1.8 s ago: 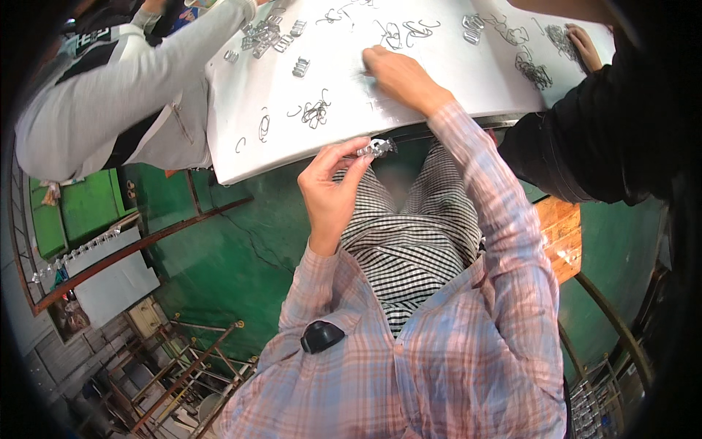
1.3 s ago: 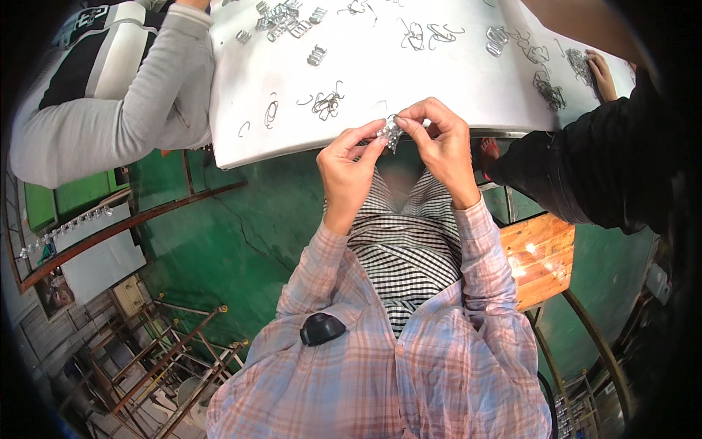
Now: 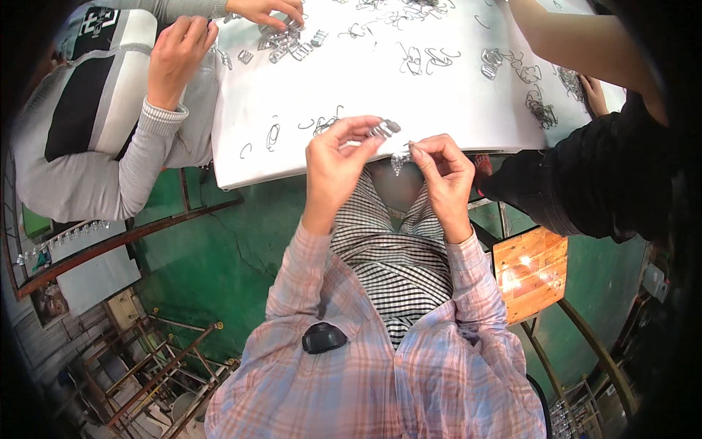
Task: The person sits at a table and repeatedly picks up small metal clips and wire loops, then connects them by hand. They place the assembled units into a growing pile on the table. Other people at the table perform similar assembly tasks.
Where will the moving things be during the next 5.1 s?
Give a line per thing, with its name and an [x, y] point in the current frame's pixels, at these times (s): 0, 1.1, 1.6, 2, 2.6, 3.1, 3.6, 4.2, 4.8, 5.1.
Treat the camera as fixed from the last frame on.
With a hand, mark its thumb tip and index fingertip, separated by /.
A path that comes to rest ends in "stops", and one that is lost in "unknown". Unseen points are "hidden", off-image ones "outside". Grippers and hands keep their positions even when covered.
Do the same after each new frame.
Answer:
long chain of metal clips and wire hooks: [398, 161] [398, 172] [400, 176] [399, 162] [403, 161] [396, 169] [383, 167] [383, 163] [396, 172] [396, 182]
silver metal clip: [384, 130] [396, 169] [394, 174] [395, 160] [400, 159] [394, 168] [383, 165] hidden hidden hidden
silver metal clip: hidden hidden hidden hidden hidden hidden [297, 58] [377, 153] [387, 162] [395, 180]
curved wire hook: hidden hidden [412, 42] [428, 138] [410, 149] [408, 163] [390, 160] [388, 155] [403, 168] hidden
left hand: [379, 137]/[375, 118] [383, 178]/[388, 162] [385, 182]/[392, 165] [391, 171]/[389, 154] [395, 172]/[393, 153] [357, 147]/[363, 130] [307, 64]/[302, 60] [376, 163]/[373, 151] [383, 171]/[382, 162] [384, 187]/[383, 177]
right hand: [411, 152]/[413, 151] [419, 74]/[414, 66] [419, 54]/[414, 44] [430, 137]/[432, 133] [408, 156]/[412, 150] [408, 167]/[410, 163] [395, 165]/[398, 163] [391, 159]/[395, 157] [404, 172]/[406, 170] [411, 176]/[410, 169]

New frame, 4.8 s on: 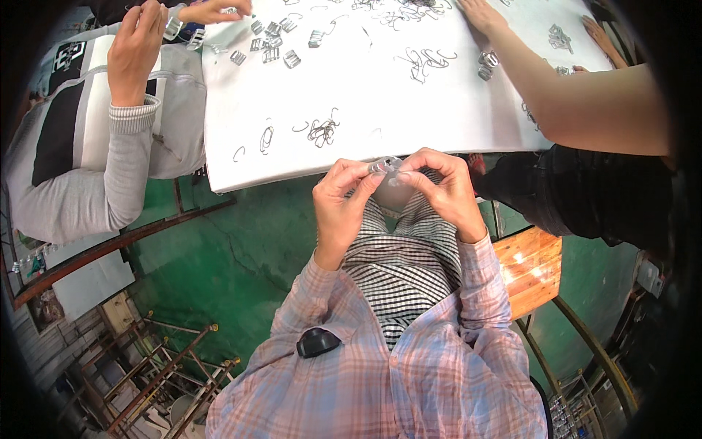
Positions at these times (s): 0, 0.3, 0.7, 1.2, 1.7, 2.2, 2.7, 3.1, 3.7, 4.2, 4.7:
long chain of metal clips and wire hooks: [393, 176] [393, 186] [391, 191] [396, 192] [400, 196] [392, 193] [393, 177] [395, 177] [386, 187] [390, 175] [381, 176]
silver metal clip: [384, 166] [392, 184] [393, 195] [399, 198] [404, 203] [400, 201] [393, 177] [395, 177] [386, 187] [390, 175] hidden
silver metal clip: [292, 59] [292, 59] [292, 59] [292, 59] [292, 59] [292, 59] [292, 59] [292, 59] [289, 62] [366, 147] [377, 161]
curved wire hook: hidden hidden hidden hidden hidden [414, 63] [410, 159] [404, 164] [396, 179] [400, 168] [387, 165]
left hand: [379, 175]/[378, 165] [380, 191]/[380, 181] [384, 204]/[383, 194] [390, 208]/[390, 196] [394, 213]/[394, 202] [391, 211]/[391, 200] [384, 191]/[382, 182] [387, 190]/[385, 180] [296, 65]/[288, 56] [355, 157]/[362, 155] [371, 172]/[370, 161]
right hand: [401, 176]/[403, 173] [408, 180]/[407, 172] [424, 71]/[416, 65] [403, 62]/[401, 59] [419, 67]/[420, 62] [418, 71]/[416, 69] [410, 165]/[413, 162] [404, 167]/[406, 164] [400, 186]/[401, 183] [402, 172]/[404, 173] [390, 172]/[394, 168]

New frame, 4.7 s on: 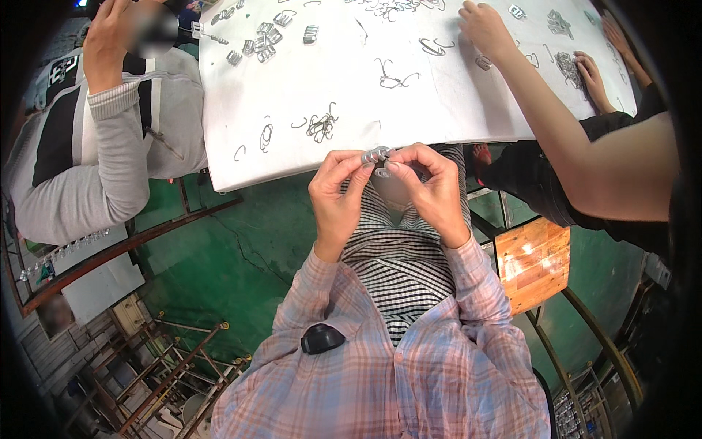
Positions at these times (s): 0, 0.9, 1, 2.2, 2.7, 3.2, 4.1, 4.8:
long chain of metal clips and wire hooks: [382, 169] [378, 169] [377, 169] [470, 215] [469, 432] outside outside outside
silver metal clip: [375, 155] [376, 170] [375, 170] hidden hidden hidden hidden hidden
left hand: [371, 166]/[370, 154] [367, 182]/[367, 173] [367, 181]/[367, 172] [355, 133]/[362, 119] [454, 160]/[469, 153] [441, 117]/[486, 108] [441, 111]/[481, 103] [440, 117]/[483, 111]
right hand: [391, 165]/[394, 161] [430, 97]/[429, 92] [429, 106]/[428, 101] [642, 279]/[644, 244] unknown

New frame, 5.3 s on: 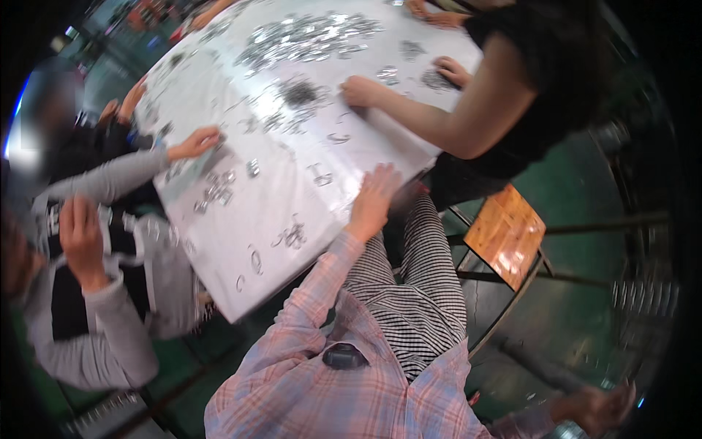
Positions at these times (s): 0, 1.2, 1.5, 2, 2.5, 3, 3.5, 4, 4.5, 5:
silver metal clip: [253, 168] [254, 174] [271, 184] [317, 211] [326, 216] [338, 220] [340, 220] [344, 208] [351, 202] [345, 209]
silver metal clip: hidden hidden hidden hidden hidden hidden [233, 182] [233, 182] [228, 185] [313, 191]
curved wire hook: hidden [368, 130] [370, 134] [324, 195] [333, 202] [344, 210] [342, 210] [346, 196] [349, 190] [345, 196]
left hand: [386, 207]/[403, 174] [259, 177]/[249, 167] [276, 188]/[267, 172] [327, 215]/[296, 197] [332, 222]/[306, 202] [338, 226]/[316, 195] [344, 228]/[331, 202] [341, 224]/[330, 200] [236, 191]/[230, 179] [318, 198]/[309, 187]

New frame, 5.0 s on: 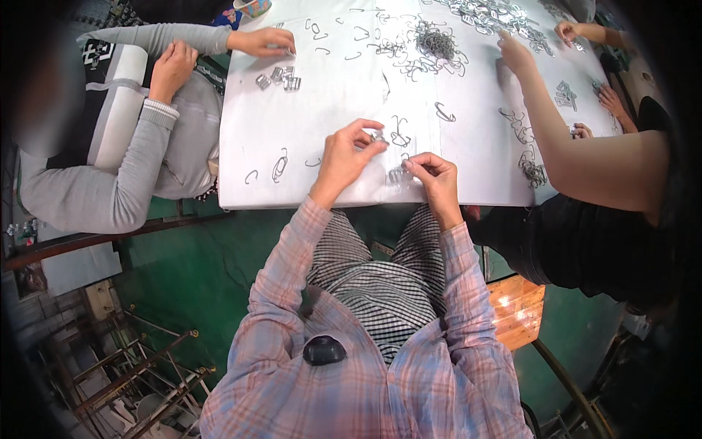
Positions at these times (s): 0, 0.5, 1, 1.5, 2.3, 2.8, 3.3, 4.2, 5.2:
silver metal clip: [396, 173] [397, 176] [398, 174] [392, 194] hidden hidden hidden hidden hidden
silver metal clip: [378, 137] [397, 159] [402, 164] [401, 182] [365, 202] [371, 172] [288, 176] [225, 219] [373, 161]
tangled wire hooks: [444, 112] [444, 112] [444, 112] [444, 112] [444, 113] [428, 124] [396, 174] hidden hidden
left hand: [379, 145]/[379, 128] [388, 167]/[398, 142] [390, 169]/[397, 148] [385, 177]/[397, 164] [361, 209]/[367, 191] [376, 175]/[375, 155] [295, 186]/[283, 167] [238, 226]/[224, 213] [375, 169]/[372, 148]
right hand: [406, 164]/[406, 164] [403, 164]/[405, 164] [403, 164]/[405, 165] [403, 185]/[403, 184] [450, 113]/[452, 113] [430, 137]/[427, 135] [407, 173]/[402, 166] [346, 133]/[350, 129] [428, 124]/[425, 124]

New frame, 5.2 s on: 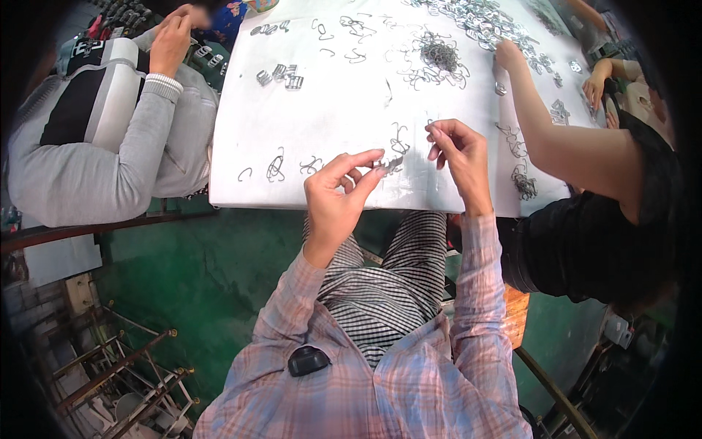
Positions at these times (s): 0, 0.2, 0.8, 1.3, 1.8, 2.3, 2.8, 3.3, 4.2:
silver metal clip: [388, 165] [396, 154] [403, 160] [376, 246] [376, 248] [372, 221] [376, 232] hidden hidden
silver metal clip: [294, 82] [294, 82] [294, 82] [303, 80] [314, 119] [368, 192] [376, 208] [376, 227] [368, 192]
curved wire hook: [430, 125] [410, 141] [408, 149] [387, 241] [385, 241] [379, 209] [383, 205] hidden hidden
curved wire hook: hidden hidden [432, 127] [432, 127] [432, 127] [432, 127] [432, 127] [424, 124] [389, 173]
left hand: [378, 174]/[376, 153] [385, 165]/[381, 146] [382, 162]/[387, 149] [308, 87]/[305, 80] [319, 122]/[314, 110] [351, 194]/[339, 172] [359, 213]/[345, 194] [352, 224]/[338, 213] [366, 203]/[348, 181]
right hand: [431, 133]/[427, 132] [416, 146]/[416, 144] [411, 151]/[413, 147] [392, 241]/[392, 238] [389, 243]/[391, 240] [381, 215]/[383, 214] [384, 214]/[383, 211] [430, 129]/[432, 129] [387, 180]/[391, 177]

